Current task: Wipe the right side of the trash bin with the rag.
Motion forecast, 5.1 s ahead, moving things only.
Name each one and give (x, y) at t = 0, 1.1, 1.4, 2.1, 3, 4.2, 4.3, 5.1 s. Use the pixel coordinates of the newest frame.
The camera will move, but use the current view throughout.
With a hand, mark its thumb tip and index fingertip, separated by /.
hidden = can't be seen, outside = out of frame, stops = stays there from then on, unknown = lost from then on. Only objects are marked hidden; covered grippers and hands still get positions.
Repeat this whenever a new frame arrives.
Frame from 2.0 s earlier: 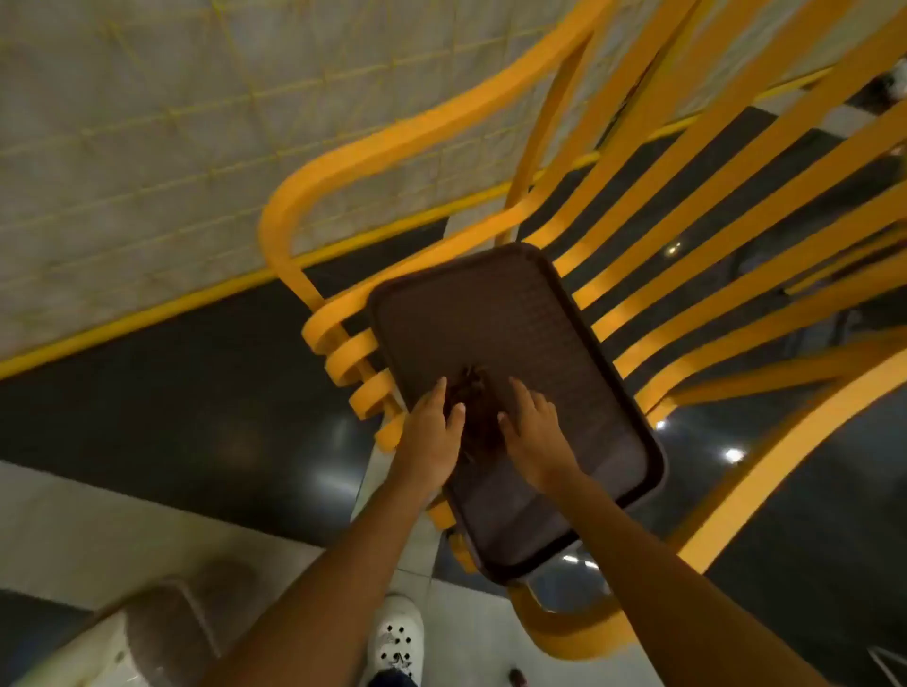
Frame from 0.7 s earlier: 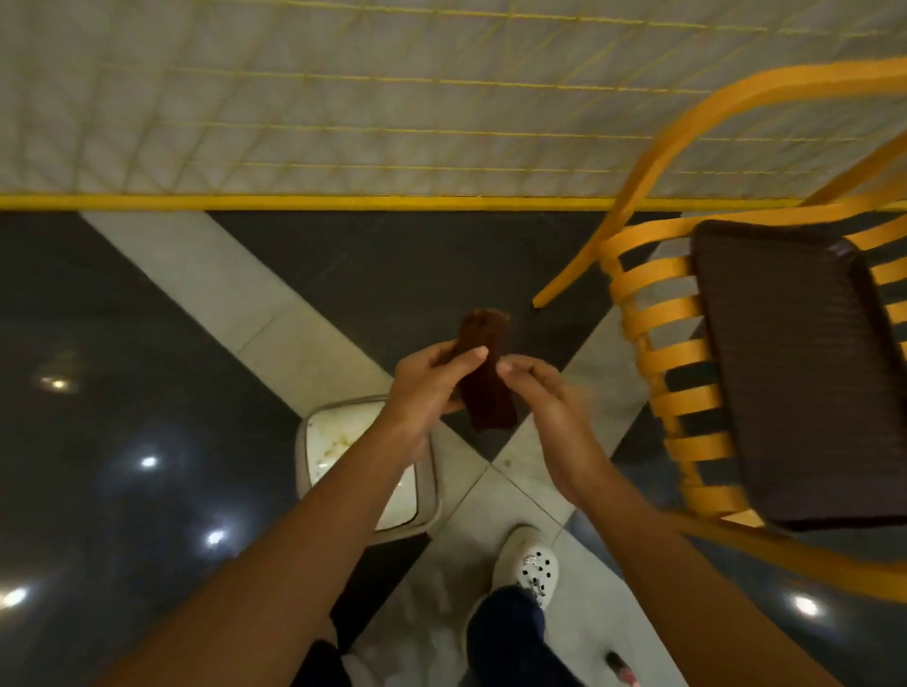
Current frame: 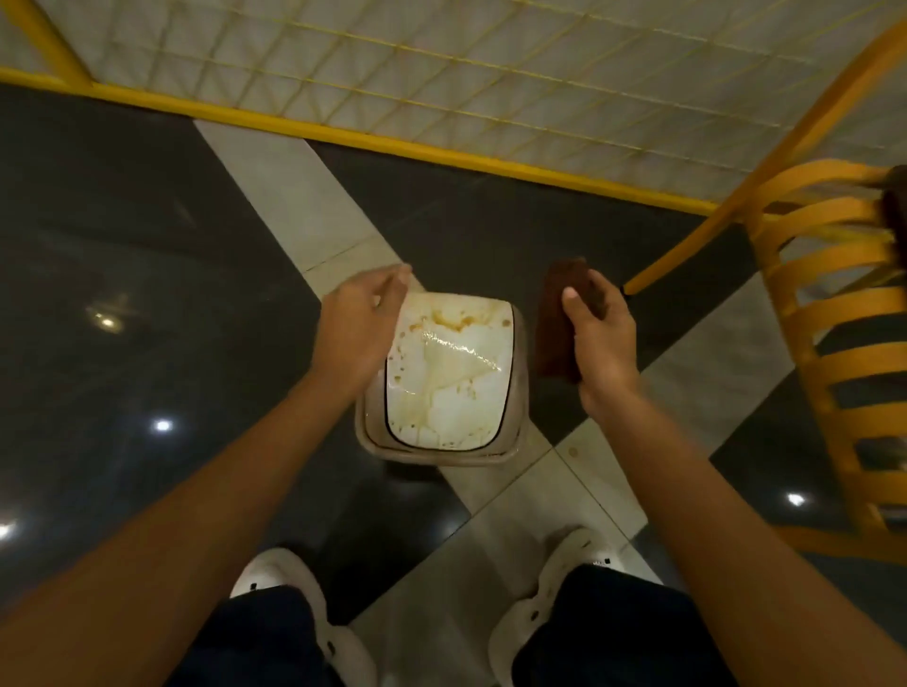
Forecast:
dark brown rag: (561, 319) (530, 360) (522, 331) (525, 424) (519, 437) (528, 353) (526, 339) (527, 419)
left hand: (403, 267)/(409, 258) (388, 304)/(388, 287) stops
right hand: (572, 287)/(590, 266) (532, 347)/(535, 331) (523, 313)/(520, 302) (532, 418)/(539, 398) (533, 425)/(542, 401) (527, 335)/(520, 315) (522, 316)/(512, 302) (541, 420)/(550, 399)

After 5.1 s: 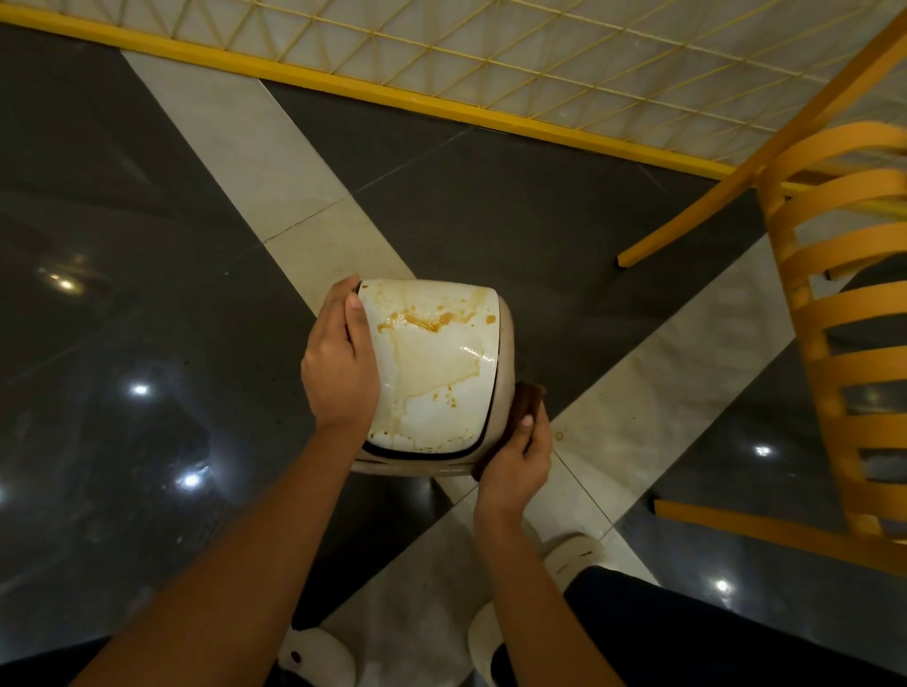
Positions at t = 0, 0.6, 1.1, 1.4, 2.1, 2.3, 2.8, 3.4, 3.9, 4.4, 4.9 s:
dark brown rag: (513, 421) (509, 325) (511, 326) (515, 399) (517, 343) (518, 358) (527, 363) (523, 351) (517, 349) (511, 357) (522, 358)
right hand: (528, 421)/(539, 397) (512, 307)/(505, 290) (510, 305)/(503, 282) (520, 385)/(522, 356) (520, 324)/(519, 300) (521, 347)/(521, 319) (532, 333)/(521, 307) (525, 318)/(512, 294) (523, 327)/(514, 295) (511, 356)/(512, 318) (528, 328)/(519, 307)

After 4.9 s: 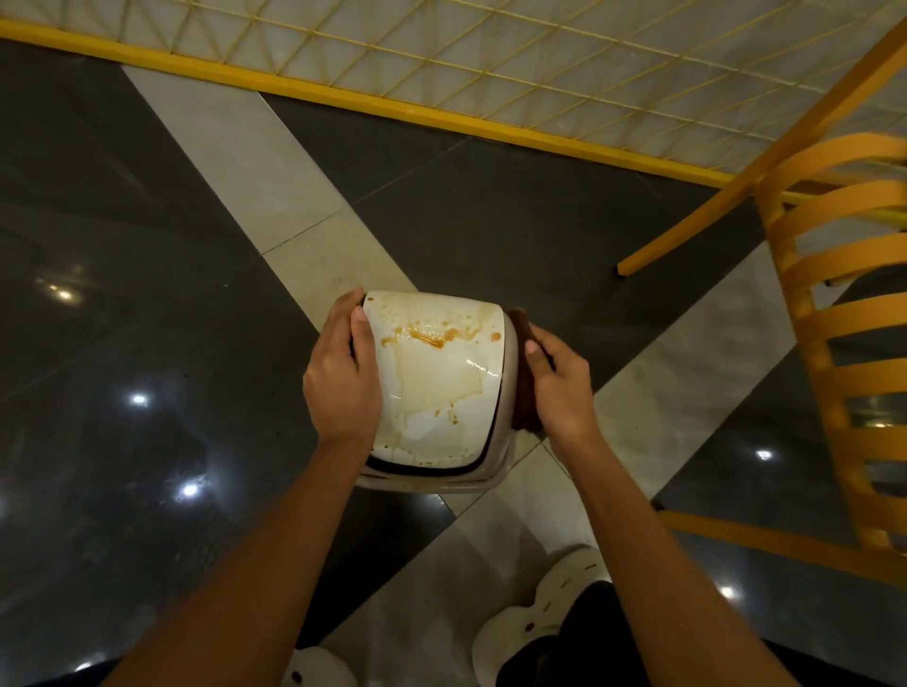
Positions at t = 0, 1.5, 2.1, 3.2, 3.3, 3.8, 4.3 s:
dark brown rag: (524, 371) (506, 431) (510, 410) (496, 462) (503, 442) (510, 425) (497, 448)
right hand: (529, 342)/(520, 320) (505, 442)/(515, 403) (511, 409)/(522, 373) (504, 459)/(526, 427) (516, 439)/(536, 409) (517, 424)/(532, 390) (494, 460)/(510, 422)

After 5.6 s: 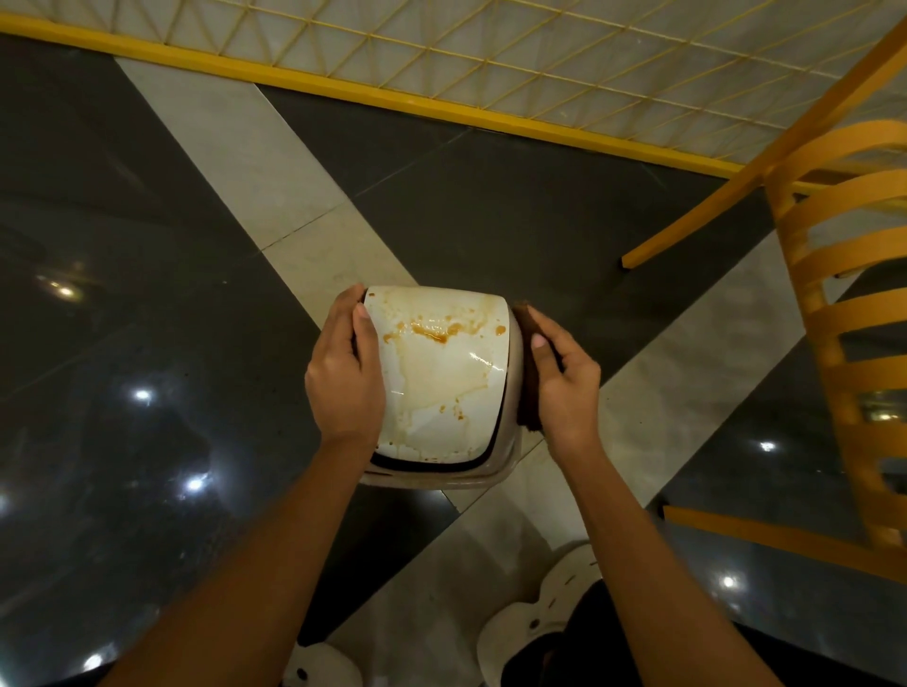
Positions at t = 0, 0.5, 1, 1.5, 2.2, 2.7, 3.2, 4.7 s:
dark brown rag: (527, 368) (528, 362) (525, 374) (520, 419) (515, 442) (513, 449) (509, 466) (495, 459)
right hand: (537, 338)/(530, 309) (535, 329)/(525, 301) (528, 350)/(520, 320) (526, 403)/(531, 368) (525, 420)/(533, 384) (521, 438)/(533, 401) (519, 460)/(532, 423) (498, 463)/(524, 426)

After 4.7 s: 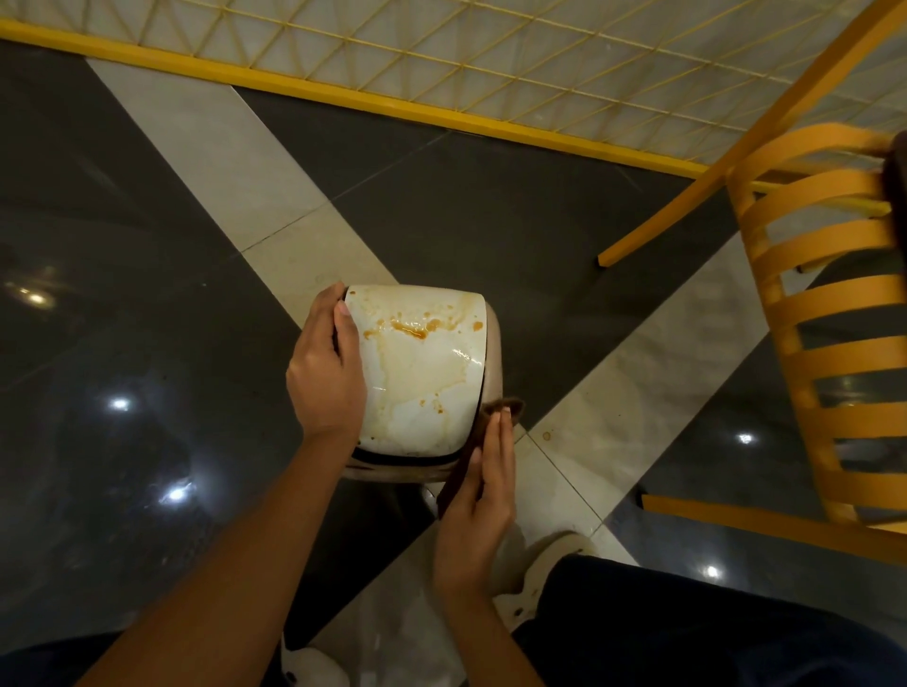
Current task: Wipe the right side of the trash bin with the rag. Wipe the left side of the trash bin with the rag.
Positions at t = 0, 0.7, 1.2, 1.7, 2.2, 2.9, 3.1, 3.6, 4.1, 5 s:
dark brown rag: (473, 450) (499, 368) (497, 355) (500, 339) (500, 337) (500, 393) (481, 447) (475, 470) (463, 493) (241, 265)
left hand: (338, 306)/(338, 283) (338, 306)/(338, 283) (338, 305)/(338, 282) (337, 305)/(336, 283) (336, 306)/(338, 282) (335, 305)/(329, 283) (335, 306)/(331, 282) (336, 305)/(331, 281) (335, 306)/(333, 283) (214, 229)/(268, 240)
right hand: (476, 455)/(500, 418) (515, 346)/(514, 317) (510, 324)/(505, 299) (505, 305)/(488, 288) (502, 305)/(487, 286) (511, 376)/(514, 346) (489, 444)/(510, 410) (475, 483)/(498, 445) (467, 497)/(483, 452) (477, 227)/(471, 216)

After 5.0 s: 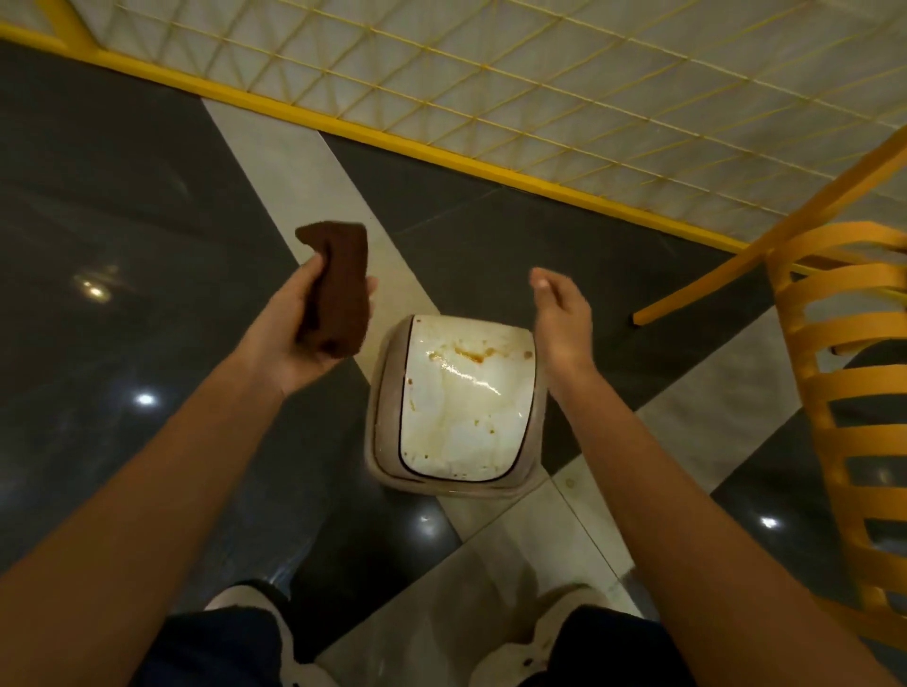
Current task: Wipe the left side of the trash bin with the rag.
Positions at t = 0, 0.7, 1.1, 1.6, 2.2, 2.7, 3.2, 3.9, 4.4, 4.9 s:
dark brown rag: (337, 288) (380, 348) (386, 356) (385, 353) (387, 336) (387, 339) (380, 349) (389, 334) (359, 428) (357, 451)
left hand: (324, 257)/(360, 270) (383, 338)/(374, 320) (386, 351)/(374, 333) (386, 346)/(377, 329) (389, 319)/(386, 310) (393, 323)/(390, 314) (383, 339)/(381, 325) (391, 327)/(389, 315) (357, 431)/(351, 418) (354, 457)/(345, 447)
right hand: (538, 278)/(533, 267) (533, 337)/(523, 323) (536, 349)/(528, 333) (536, 354)/(529, 339) stops

